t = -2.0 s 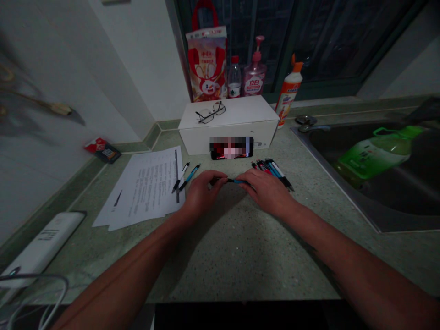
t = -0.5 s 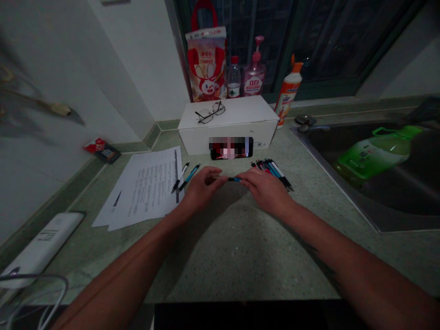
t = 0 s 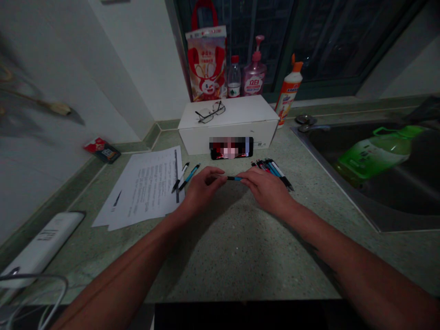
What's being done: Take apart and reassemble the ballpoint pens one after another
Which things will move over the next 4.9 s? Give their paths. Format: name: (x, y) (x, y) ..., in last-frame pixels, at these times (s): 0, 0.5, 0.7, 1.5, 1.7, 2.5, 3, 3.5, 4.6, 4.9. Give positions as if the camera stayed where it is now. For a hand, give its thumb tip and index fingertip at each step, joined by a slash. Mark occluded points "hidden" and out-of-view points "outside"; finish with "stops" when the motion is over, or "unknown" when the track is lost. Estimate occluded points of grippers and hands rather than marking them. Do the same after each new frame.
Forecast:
blue ballpoint pen with black grip: (234, 178) (235, 179) (235, 179) (234, 181) (234, 181) (241, 177) (243, 177) (288, 160) (286, 174) (286, 174)
blue ballpoint pen (blue barrel): (190, 177) (190, 177) (190, 177) (190, 177) (190, 177) (190, 177) (190, 177) (190, 177) (214, 174) (212, 171)
left hand: (224, 179)/(223, 178) (224, 178)/(223, 178) (224, 178)/(223, 179) (224, 181)/(225, 183) (222, 181)/(224, 180) (230, 189)/(230, 186) (231, 190)/(231, 186) (215, 178)/(216, 175) (210, 180)/(215, 176) (209, 179)/(214, 174)
right hand: (243, 181)/(234, 178) (242, 180)/(234, 178) (242, 180)/(234, 178) (242, 181)/(233, 179) (242, 180)/(234, 180) (248, 168)/(246, 152) (244, 169)/(256, 145) (287, 163)/(285, 159) (231, 176)/(226, 164) (226, 170)/(227, 151)

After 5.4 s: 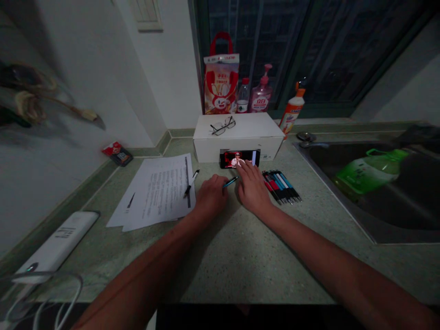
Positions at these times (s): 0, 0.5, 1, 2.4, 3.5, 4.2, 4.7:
blue ballpoint pen (blue barrel): (229, 182) (240, 187) (246, 184) (248, 186) (250, 189) (252, 196) (246, 195)
black pen grip section: hidden (229, 186) (230, 185) (230, 192) (232, 192) (219, 185) (221, 187)
left hand: (222, 189)/(228, 184) (230, 190)/(233, 188) (226, 185)/(227, 187) (236, 192)/(234, 194) (236, 194)/(237, 191) (225, 184)/(226, 185) (226, 185)/(228, 186)
right hand: (241, 183)/(235, 165) (246, 192)/(239, 189) (245, 191)/(240, 190) (243, 194)/(238, 195) (246, 192)/(241, 191) (254, 193)/(246, 196) (249, 194)/(243, 193)

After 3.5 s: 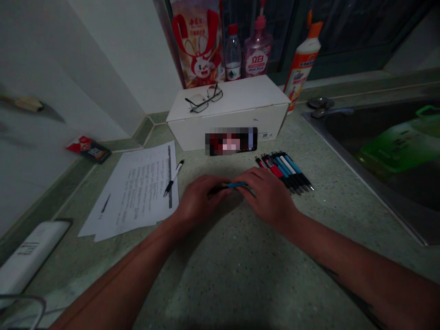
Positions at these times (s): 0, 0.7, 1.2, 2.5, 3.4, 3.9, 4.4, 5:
blue ballpoint pen (blue barrel): (236, 185) (240, 197) (231, 195) (234, 202) stops
black pen grip section: (219, 188) (204, 178) (207, 179) (218, 188) (226, 194) (234, 182) stops
thin white ink refill: hidden (221, 172) (223, 173) (245, 199) (242, 201) stops
left hand: (226, 188)/(228, 184) (212, 176)/(215, 176) (214, 178)/(218, 178) (225, 188)/(227, 188) (238, 196)/(239, 184) (226, 184)/(227, 182) (228, 185)/(228, 184) (228, 185)/(229, 188)
right hand: (238, 184)/(232, 184) (250, 184)/(240, 188) (244, 186)/(237, 185) (259, 196)/(256, 198) (239, 196)/(232, 197) (242, 183)/(240, 185) (239, 184)/(238, 182) (241, 187)/(237, 185)

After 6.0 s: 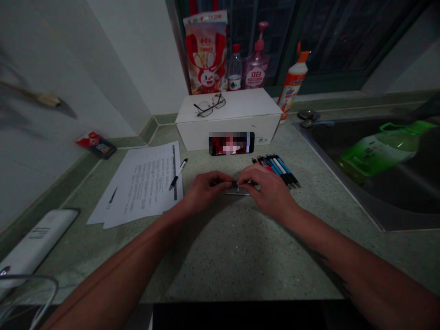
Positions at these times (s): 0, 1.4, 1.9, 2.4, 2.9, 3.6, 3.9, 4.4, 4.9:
black pen grip section: (245, 182) (241, 182) (236, 180) (246, 207) stops
left hand: (231, 185)/(232, 184) (230, 182)/(230, 180) (230, 181)/(230, 181) (237, 204)/(240, 205) (225, 189)/(227, 192) (229, 191)/(231, 192) (231, 193)/(239, 192) (231, 189)/(233, 191) (228, 188)/(229, 189)
right hand: (241, 182)/(238, 186) (238, 184)/(235, 178) (239, 182)/(235, 181) (243, 191)/(243, 192) (247, 191)/(246, 195) (243, 190)/(242, 191) (247, 182)/(241, 180) (246, 185)/(242, 184) (244, 187)/(240, 186)

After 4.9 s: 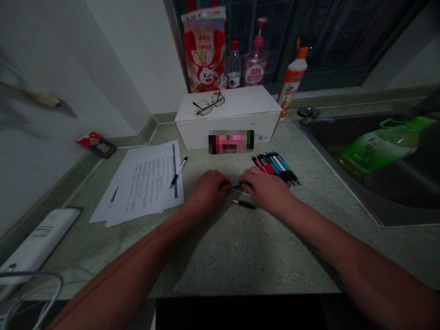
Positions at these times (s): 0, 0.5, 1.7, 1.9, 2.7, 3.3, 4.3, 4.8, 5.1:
blue ballpoint pen (blue barrel): (239, 184) (239, 184) (238, 182) (238, 183) (243, 172) (242, 177) (248, 167) (246, 169) (240, 173)
black pen grip section: (245, 204) (245, 204) (245, 204) (245, 204) (245, 204) (245, 204) (215, 164) (217, 167) (227, 173)
thin white ink refill: (241, 192) (241, 192) (241, 192) (241, 192) (241, 192) (230, 176) (235, 164) (234, 169) hidden
left hand: (228, 186)/(229, 187) (227, 185)/(229, 188) (225, 183)/(227, 185) (226, 181)/(228, 184) (227, 188)/(228, 190) (220, 176)/(220, 179) (212, 167)/(215, 165) (214, 169)/(219, 169) (222, 175)/(226, 174)
right hand: (244, 185)/(240, 184) (245, 183)/(241, 183) (245, 183)/(240, 182) (244, 182)/(239, 182) (246, 173)/(239, 170) (246, 177)/(238, 176) (257, 170)/(242, 166) (257, 172)/(240, 168) (250, 176)/(234, 173)

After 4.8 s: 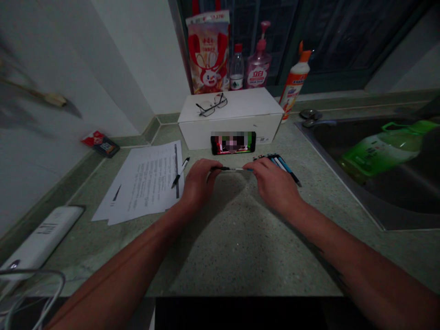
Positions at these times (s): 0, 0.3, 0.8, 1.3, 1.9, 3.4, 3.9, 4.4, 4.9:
blue ballpoint pen (blue barrel): (248, 171) (242, 174) (238, 177) (239, 181) (240, 181) (240, 178) (240, 178) (241, 178) (237, 179)
black pen grip section: (219, 168) (229, 174) (222, 175) (226, 180) (228, 181) (228, 176) (228, 178) stops
left hand: (216, 170)/(221, 169) (224, 176)/(228, 175) (225, 177)/(228, 176) (229, 181)/(229, 181) (230, 184)/(229, 180) (228, 179)/(226, 176) (227, 176)/(225, 183) stops
right hand: (258, 173)/(242, 170) (252, 178)/(235, 174) (246, 180)/(232, 177) (245, 182)/(231, 178) (244, 183)/(232, 180) (245, 179)/(233, 176) (243, 180)/(233, 176) (240, 180)/(234, 177) (240, 180)/(233, 181)

